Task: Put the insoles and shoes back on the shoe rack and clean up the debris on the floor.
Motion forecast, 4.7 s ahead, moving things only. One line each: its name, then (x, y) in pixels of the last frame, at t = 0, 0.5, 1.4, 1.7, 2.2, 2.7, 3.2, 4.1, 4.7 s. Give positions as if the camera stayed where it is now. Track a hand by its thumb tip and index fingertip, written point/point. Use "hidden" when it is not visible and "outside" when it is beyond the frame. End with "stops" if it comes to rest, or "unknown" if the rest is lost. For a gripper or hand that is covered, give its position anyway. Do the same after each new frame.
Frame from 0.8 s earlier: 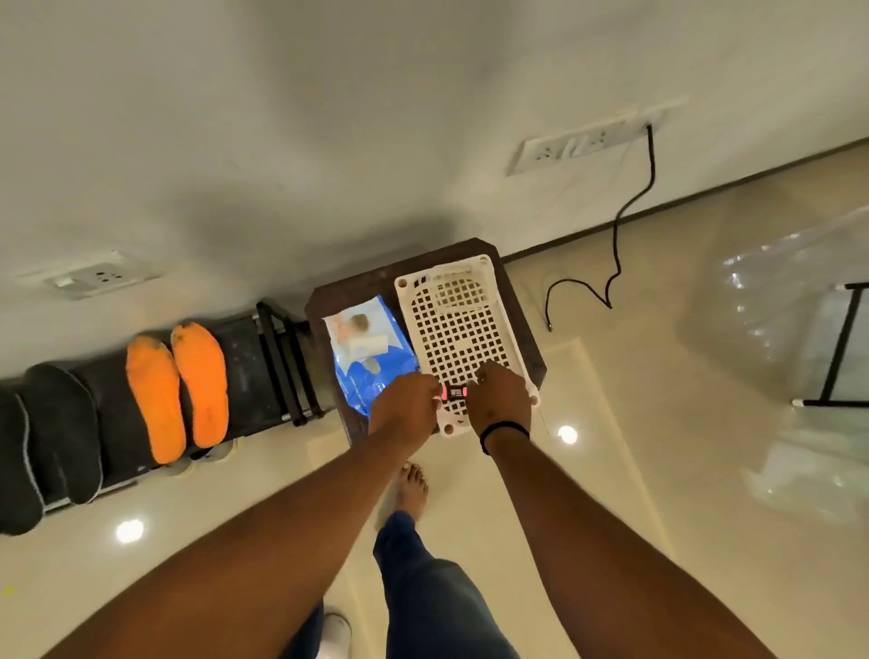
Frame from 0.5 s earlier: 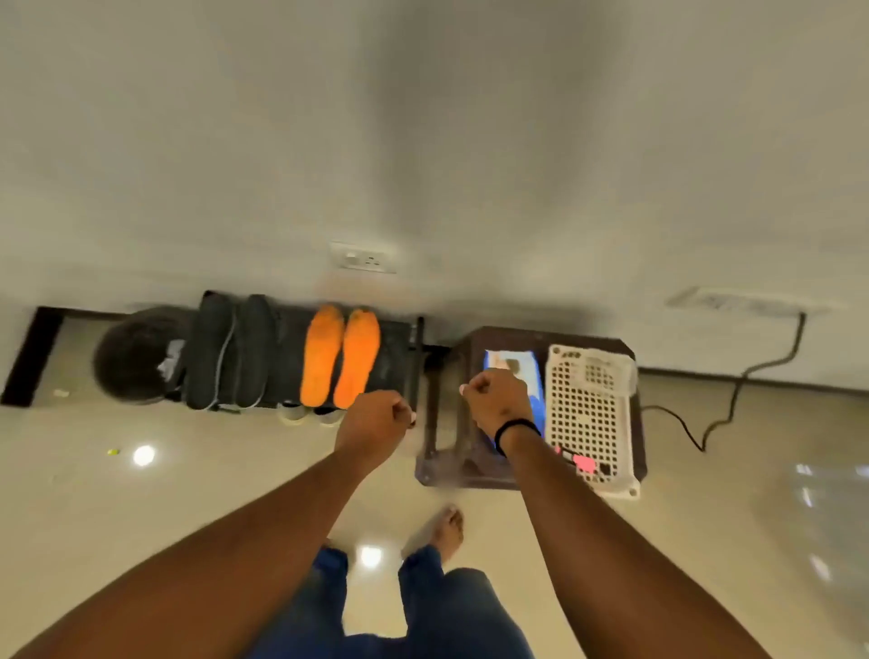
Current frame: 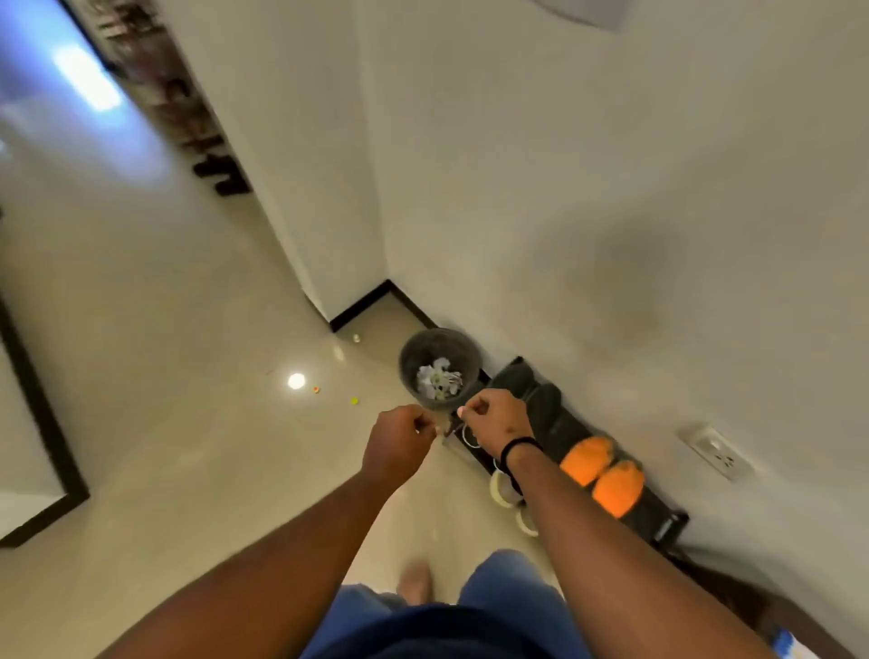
small orange stamp toy: (316, 390) (316, 390) (320, 389) (313, 367) (259, 223) (390, 160) (701, 445) outside outside
small yellow-green stamp toy: (354, 401) (354, 401) (350, 402) (330, 367) (283, 206) (462, 172) (794, 499) outside outside
left hand: (429, 427)/(427, 430) (318, 372)/(314, 370) (318, 393)/(317, 388) (314, 371)/(312, 366) (270, 231)/(268, 218) (393, 175)/(400, 160) (705, 475)/(722, 460) outside outside
right hand: (453, 408)/(459, 419) (335, 354)/(340, 352) (353, 404)/(351, 397) (328, 369)/(331, 363) (278, 205)/(285, 202) (444, 169)/(459, 170) (788, 496)/(807, 509) outside outside

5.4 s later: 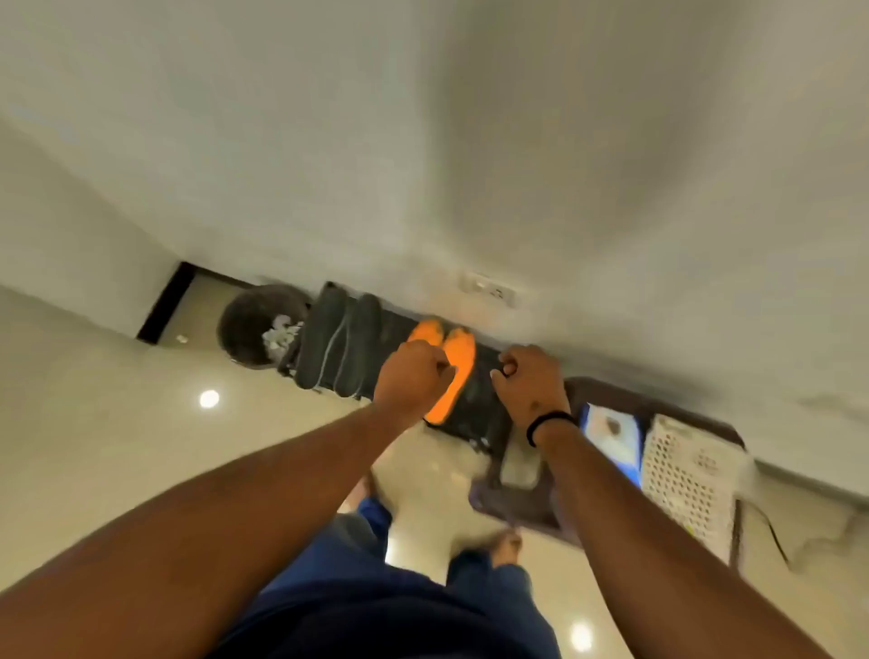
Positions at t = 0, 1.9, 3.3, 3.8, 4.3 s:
small cream stamp toy: (181, 338) hidden (172, 356) (427, 546) (661, 559)
small teal stamp toy: hidden (240, 353) (289, 392) outside (742, 639)
left hand: (444, 367)/(428, 382) (180, 348)/(187, 346) (184, 371)/(191, 364) (434, 549)/(444, 538) (668, 566)/(658, 547)
right hand: (485, 371)/(490, 366) (237, 354)/(242, 349) (256, 392)/(262, 403) outside (750, 651)/(756, 647)

